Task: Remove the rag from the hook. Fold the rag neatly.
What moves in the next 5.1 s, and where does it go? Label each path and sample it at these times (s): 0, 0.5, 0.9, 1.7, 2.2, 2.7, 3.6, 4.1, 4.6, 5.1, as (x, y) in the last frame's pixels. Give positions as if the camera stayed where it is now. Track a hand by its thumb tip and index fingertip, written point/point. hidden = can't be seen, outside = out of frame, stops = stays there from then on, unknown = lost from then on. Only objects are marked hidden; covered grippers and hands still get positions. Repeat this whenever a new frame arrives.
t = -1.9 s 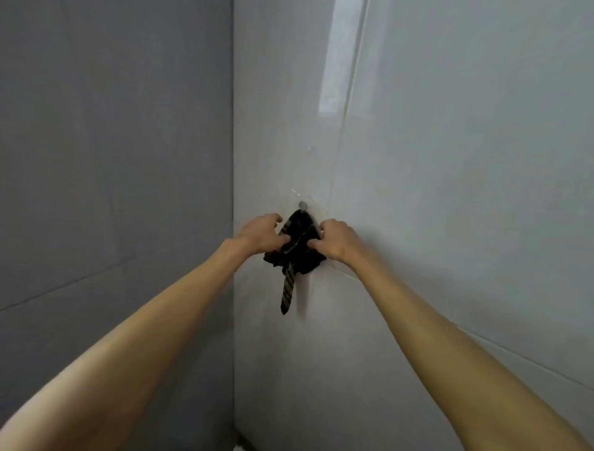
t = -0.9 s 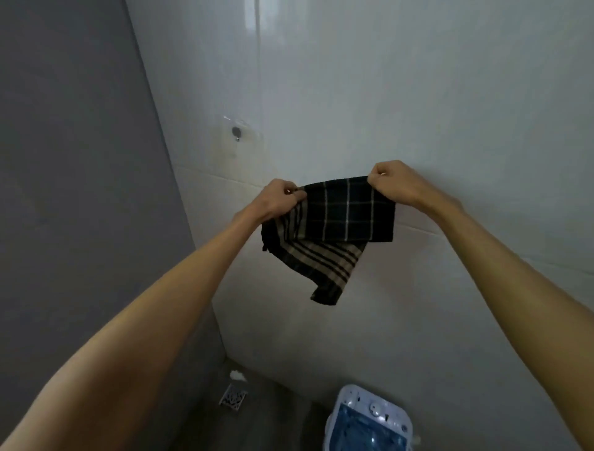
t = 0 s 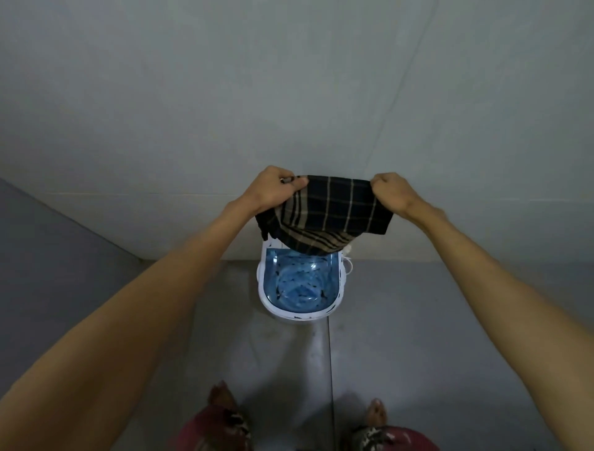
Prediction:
dark plaid rag: (324, 211) (314, 254) (322, 276) (310, 333) (335, 343) (325, 325) (313, 335) (351, 315) (357, 307) (303, 328)
left hand: (305, 179)/(290, 197) (300, 235)/(294, 241) (306, 256)/(297, 257) (311, 286)/(315, 296) (349, 324)/(341, 300) (288, 279)/(292, 282) (331, 312)/(341, 295) (330, 322)/(321, 290) (317, 298)/(330, 285) (325, 292)/(326, 280)
right hand: (375, 181)/(377, 196) (350, 231)/(351, 244) (362, 248)/(363, 263) (319, 321)/(317, 304) (353, 304)/(349, 297) (373, 292)/(367, 295) (332, 310)/(324, 291) (368, 282)/(370, 284) (408, 281)/(406, 282) (320, 338)/(326, 317)

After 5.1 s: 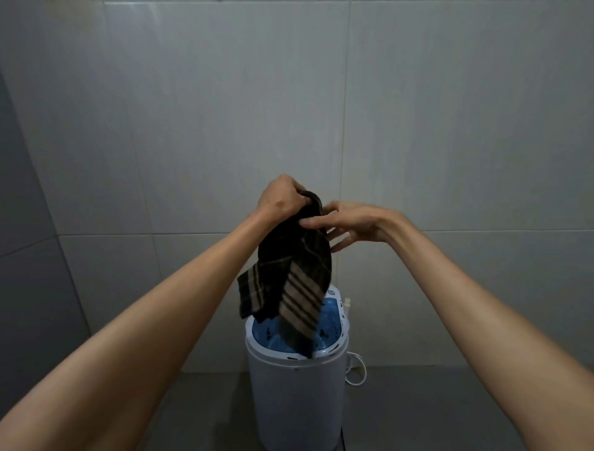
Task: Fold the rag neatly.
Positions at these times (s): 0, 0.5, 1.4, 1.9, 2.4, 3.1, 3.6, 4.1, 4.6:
dark plaid rag: (291, 270) (295, 263) (287, 258) (306, 258) (310, 257) (301, 252) (302, 232) (301, 238) (304, 247)
left hand: (307, 200)/(309, 200) (287, 194)/(280, 203) (268, 215)/(259, 215) (267, 204)/(262, 208) (318, 196)/(316, 201) (289, 193)/(295, 195) (298, 170)/(296, 171) (250, 214)/(255, 211) (291, 212)/(284, 213)
right hand: (304, 227)/(311, 227) (324, 215)/(323, 221) (331, 194)/(329, 202) (348, 201)/(348, 209) (335, 155)/(312, 209) (310, 200)/(309, 201) (314, 274)/(313, 265) (342, 230)/(337, 236) (319, 225)/(321, 225)

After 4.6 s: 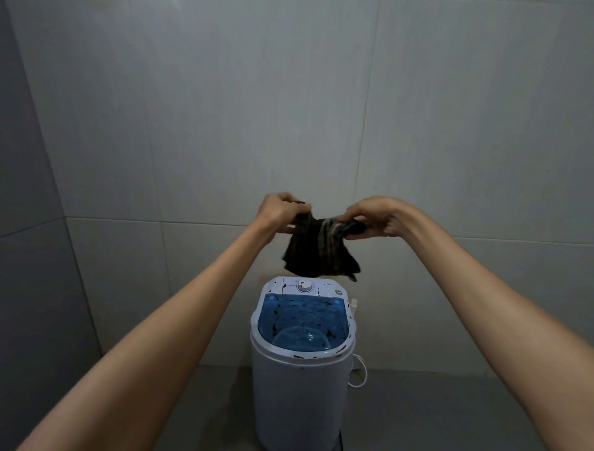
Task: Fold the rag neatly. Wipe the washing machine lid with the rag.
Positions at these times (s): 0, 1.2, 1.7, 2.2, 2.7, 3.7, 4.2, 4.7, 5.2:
dark plaid rag: (321, 245) (293, 310) (285, 326) (277, 300) (275, 312) (281, 282) (274, 299) (295, 338) (270, 335)
left hand: (310, 207)/(303, 208) (269, 308)/(279, 301) (263, 361)/(252, 313) (265, 356)/(253, 319) (267, 357)/(252, 317) (290, 288)/(270, 276) (280, 305)/(263, 291) (317, 352)/(297, 324) (284, 351)/(287, 326)
right hand: (337, 223)/(340, 222) (314, 314)/(310, 306) (270, 336)/(275, 313) (257, 306)/(266, 290) (256, 319)/(263, 299) (316, 317)/(331, 307) stops

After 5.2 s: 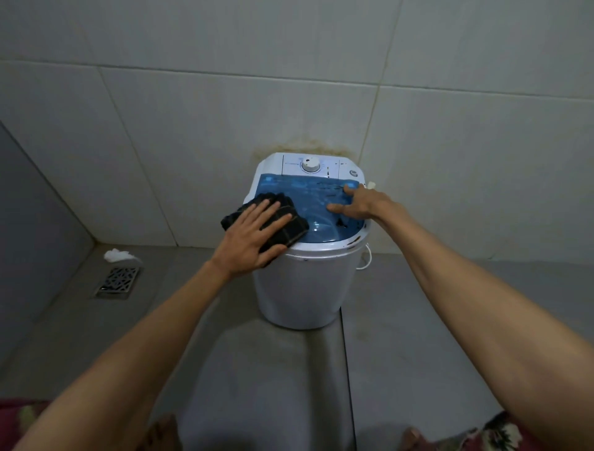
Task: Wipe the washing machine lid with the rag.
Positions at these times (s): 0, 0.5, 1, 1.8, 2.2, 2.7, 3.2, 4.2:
dark plaid rag: (266, 224) (308, 239) (262, 205) (266, 170) (279, 183) (296, 230) (291, 229) (310, 236)
left hand: (285, 243)/(288, 214) (326, 267)/(337, 243) (269, 207)/(261, 188) (277, 167)/(263, 155) (302, 185)/(296, 169) (304, 208)/(307, 191) (258, 199)/(241, 190) (265, 208)/(250, 202)
right hand: (327, 206)/(345, 188) (326, 207)/(344, 187) (328, 207)/(343, 189) (331, 208)/(342, 184) (332, 208)/(344, 186) (338, 185)/(340, 178) (261, 246)/(289, 216) (277, 247)/(303, 217)

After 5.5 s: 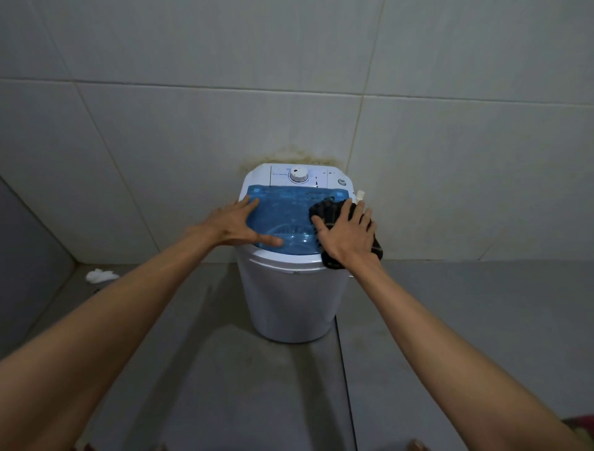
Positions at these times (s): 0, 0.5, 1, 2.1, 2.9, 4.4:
dark plaid rag: (343, 231) (342, 198) (346, 219) (303, 208) (336, 177) (310, 180)
right hand: (317, 217)/(352, 199) (319, 184)/(355, 179) (325, 200)/(357, 193) (278, 208)/(277, 190) (319, 173)/(331, 164) (302, 173)/(314, 160)

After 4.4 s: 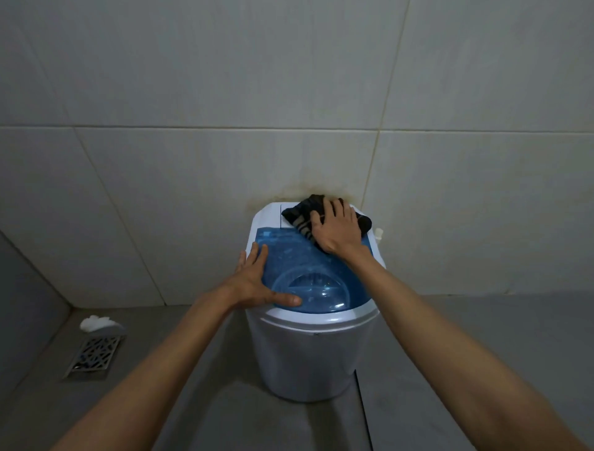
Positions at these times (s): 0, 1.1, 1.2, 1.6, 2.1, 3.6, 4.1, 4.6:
dark plaid rag: (324, 219) (332, 223) (334, 223) (345, 243) (320, 284) (275, 222) (274, 220) (258, 261)
left hand: (297, 301)/(265, 243) (297, 298)/(264, 241) (297, 299)/(265, 242) (304, 302)/(264, 242) (278, 255)/(271, 224) (297, 221)/(289, 200) (298, 215)/(288, 197) (273, 256)/(248, 241)
right hand: (316, 213)/(327, 197) (320, 216)/(329, 199) (323, 214)/(334, 199) (334, 234)/(357, 223) (330, 242)/(326, 217) (343, 256)/(351, 235) stops

